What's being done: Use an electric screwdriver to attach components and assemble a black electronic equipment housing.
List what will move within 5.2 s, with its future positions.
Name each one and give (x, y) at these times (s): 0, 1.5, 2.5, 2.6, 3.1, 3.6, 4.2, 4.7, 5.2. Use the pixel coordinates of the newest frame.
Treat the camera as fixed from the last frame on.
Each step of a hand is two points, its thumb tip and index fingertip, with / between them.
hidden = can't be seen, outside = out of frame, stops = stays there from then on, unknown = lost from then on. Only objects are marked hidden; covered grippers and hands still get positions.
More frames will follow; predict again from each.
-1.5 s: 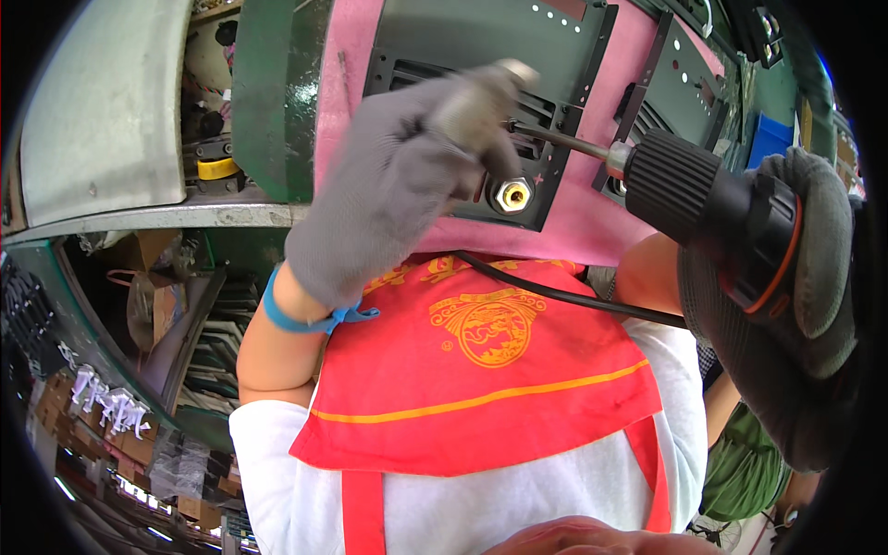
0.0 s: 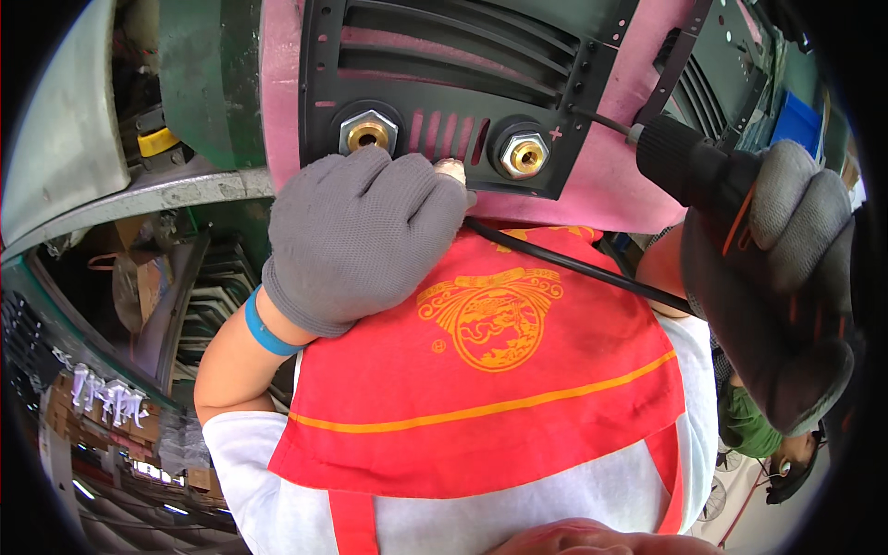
orange and black electric screwdriver: hidden hidden (834, 152) (828, 154) (812, 105) (776, 56) outside hidden (852, 217)
black vented housing panel with two brass terminals: (458, 49) outside outside outside (607, 4) (603, 5) (607, 13) outside outside
left hand: (439, 202)/(445, 177) outside (474, 44)/outside (475, 44)/outside (489, 42)/outside (484, 37)/outside (488, 33)/outside unknown

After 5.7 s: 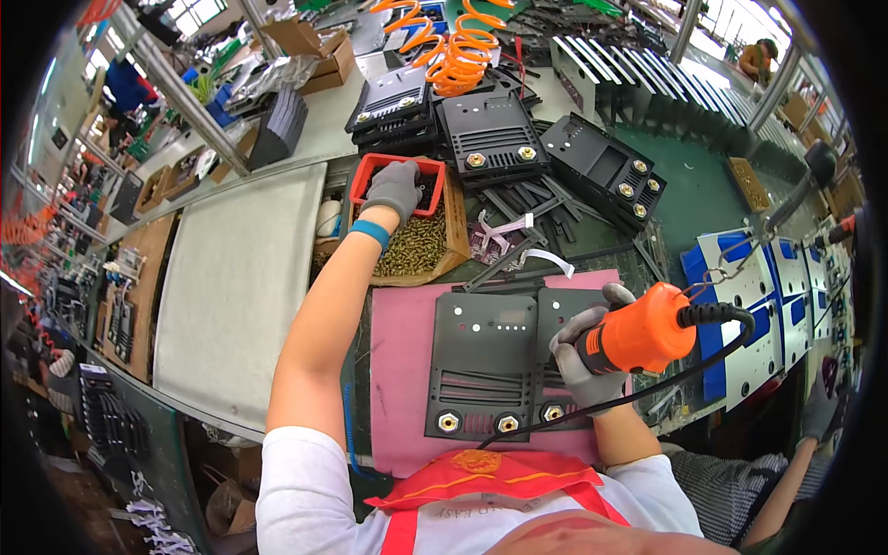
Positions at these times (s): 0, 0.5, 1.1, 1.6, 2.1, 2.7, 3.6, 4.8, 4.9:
orange and black electric screwdriver: (617, 341) (610, 340) (611, 339) (628, 337) (539, 421) (514, 400) (508, 370) (487, 362) (485, 364)
black vented housing panel with two brass terminals: (483, 364) (483, 364) (483, 364) (483, 364) (483, 364) (483, 364) (490, 368) (449, 375) (449, 375)
left hand: (416, 190)/(411, 177) (375, 160)/(379, 155) (356, 162)/(360, 171) (405, 358)/(425, 357) (425, 388)/(454, 392) (417, 374)/(453, 393) (443, 412)/(432, 375) (399, 379)/(425, 367) (401, 376)/(427, 364)
right hand: (556, 345)/(595, 289) (547, 346)/(562, 337) (549, 345)/(563, 336) (558, 341)/(619, 269) (498, 436)/(508, 384) (552, 462)/(541, 401) (555, 394)/(521, 364) (505, 364)/(488, 338) (502, 370)/(487, 343)

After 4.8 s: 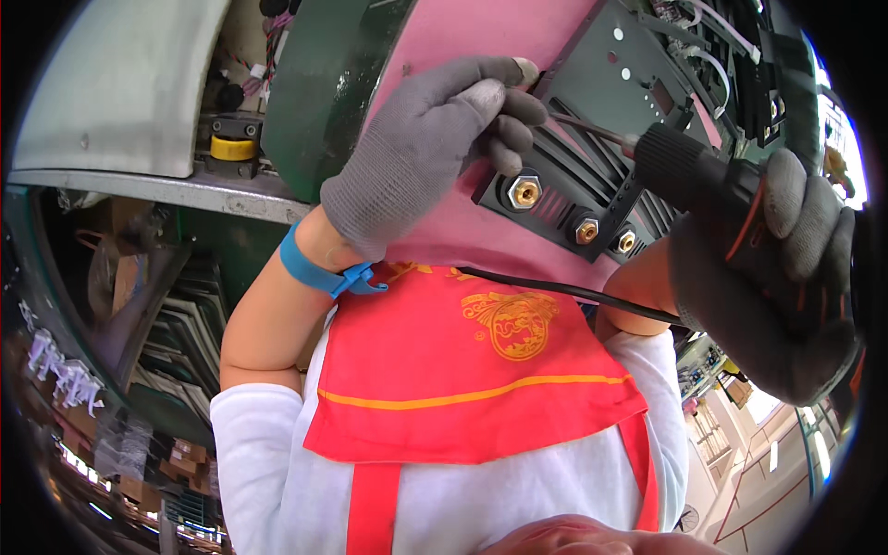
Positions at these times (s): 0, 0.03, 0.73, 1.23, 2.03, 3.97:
orange and black electric screwdriver: (746, 214) (745, 216) (751, 221) (741, 218) (750, 240) hidden
left hand: (504, 80)/(535, 80) (510, 76)/(539, 77) (512, 57)/(546, 79) (526, 64)/(558, 81) (534, 84)/(551, 106) (524, 156)/(531, 87)
right hand: (838, 340)/(845, 290) (838, 348)/(845, 300) (831, 389)/(842, 338) unknown

